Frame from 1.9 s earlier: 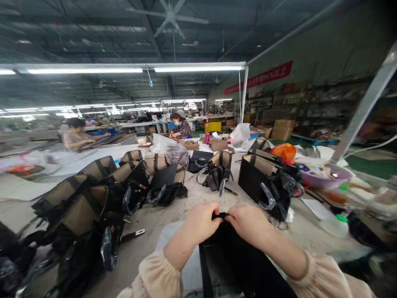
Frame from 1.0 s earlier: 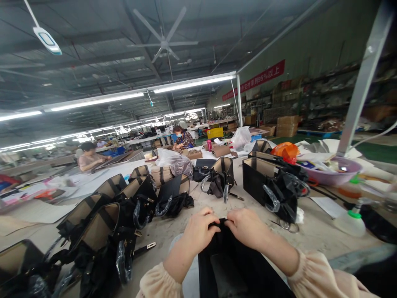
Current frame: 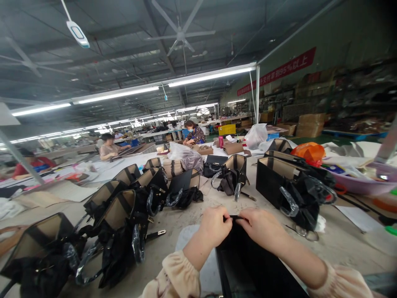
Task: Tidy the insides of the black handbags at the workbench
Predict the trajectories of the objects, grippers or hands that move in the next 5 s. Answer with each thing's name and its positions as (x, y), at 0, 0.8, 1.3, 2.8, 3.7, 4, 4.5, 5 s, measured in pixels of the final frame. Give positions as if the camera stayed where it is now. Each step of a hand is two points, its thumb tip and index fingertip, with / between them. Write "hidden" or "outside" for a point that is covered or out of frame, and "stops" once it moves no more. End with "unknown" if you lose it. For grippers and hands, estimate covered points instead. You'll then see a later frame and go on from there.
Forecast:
black rectangular handbag: (251, 263) (243, 262) (246, 262) (249, 262) (255, 264) stops
left hand: (229, 219)/(230, 221) (215, 226)/(217, 221) (220, 221)/(221, 225) (219, 219)/(221, 223) (229, 221)/(232, 224) (225, 218)/(228, 222) (224, 216)/(226, 221) (225, 215)/(226, 219)
right hand: (239, 218)/(242, 225) (236, 216)/(237, 221) (238, 216)/(238, 221) (236, 214)/(237, 219) (238, 215)/(236, 218) (235, 217)/(236, 221) (235, 214)/(235, 218) (235, 216)/(232, 216)

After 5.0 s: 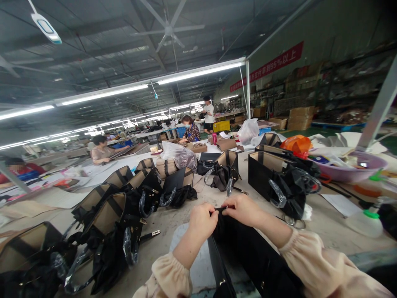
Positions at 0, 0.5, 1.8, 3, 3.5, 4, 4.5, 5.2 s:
black rectangular handbag: (243, 258) (243, 258) (236, 255) (238, 255) (233, 255) (234, 254) stops
left hand: (215, 212)/(216, 216) (214, 212)/(216, 215) (208, 216)/(211, 213) (210, 210)/(210, 214) (208, 217)/(207, 205) (208, 213)/(211, 210) (207, 213)/(209, 211) (207, 211)/(208, 214)
right hand: (225, 212)/(222, 212) (224, 212)/(223, 213) (220, 209)/(220, 210) (217, 212)/(218, 211) (216, 210)/(219, 212) stops

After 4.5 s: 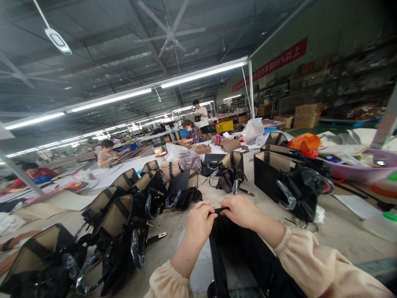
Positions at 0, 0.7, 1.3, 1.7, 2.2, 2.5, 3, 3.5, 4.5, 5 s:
left hand: (213, 215)/(215, 214) (213, 213)/(215, 216) (212, 214)/(214, 217) (211, 213)/(213, 216) (212, 214)/(213, 217) (211, 213)/(213, 216) (210, 213)/(212, 217) (211, 219)/(209, 208) (210, 214)/(214, 209) (211, 213)/(215, 212)

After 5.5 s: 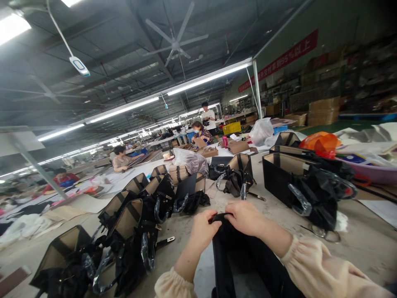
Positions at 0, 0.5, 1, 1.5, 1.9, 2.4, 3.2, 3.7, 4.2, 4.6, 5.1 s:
black rectangular handbag: (246, 261) (249, 261) (249, 259) (253, 260) (252, 259) (257, 264) (251, 250) (246, 240) (248, 254) (251, 256) (252, 267)
left hand: (219, 224)/(220, 214) (218, 217)/(222, 217) (218, 217)/(223, 218) (223, 216)/(225, 219) (223, 216)/(224, 220) (230, 221)/(231, 217) (233, 216)/(233, 222) (234, 216)/(232, 225) (232, 214)/(232, 220) (233, 217)/(233, 214) (227, 217)/(222, 223)
right hand: (227, 215)/(230, 219) (227, 216)/(231, 219) (226, 216)/(229, 218) (232, 222)/(234, 219) (229, 214)/(232, 218) (247, 228)/(241, 203) (269, 230)/(253, 213) (269, 234)/(252, 217) (267, 232)/(253, 216) (265, 230)/(252, 217) (268, 231)/(254, 221)

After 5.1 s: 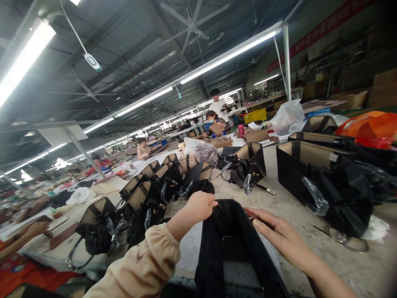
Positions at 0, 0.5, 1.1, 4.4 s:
black rectangular handbag: (234, 252) (242, 270) (247, 278) (215, 260)
left hand: (216, 203)/(213, 208) (218, 214)/(207, 216) (214, 274)/(211, 251) unknown
right hand: (253, 220)/(244, 209) (276, 234)/(264, 223) (291, 279)/(299, 297) (196, 249)/(186, 234)

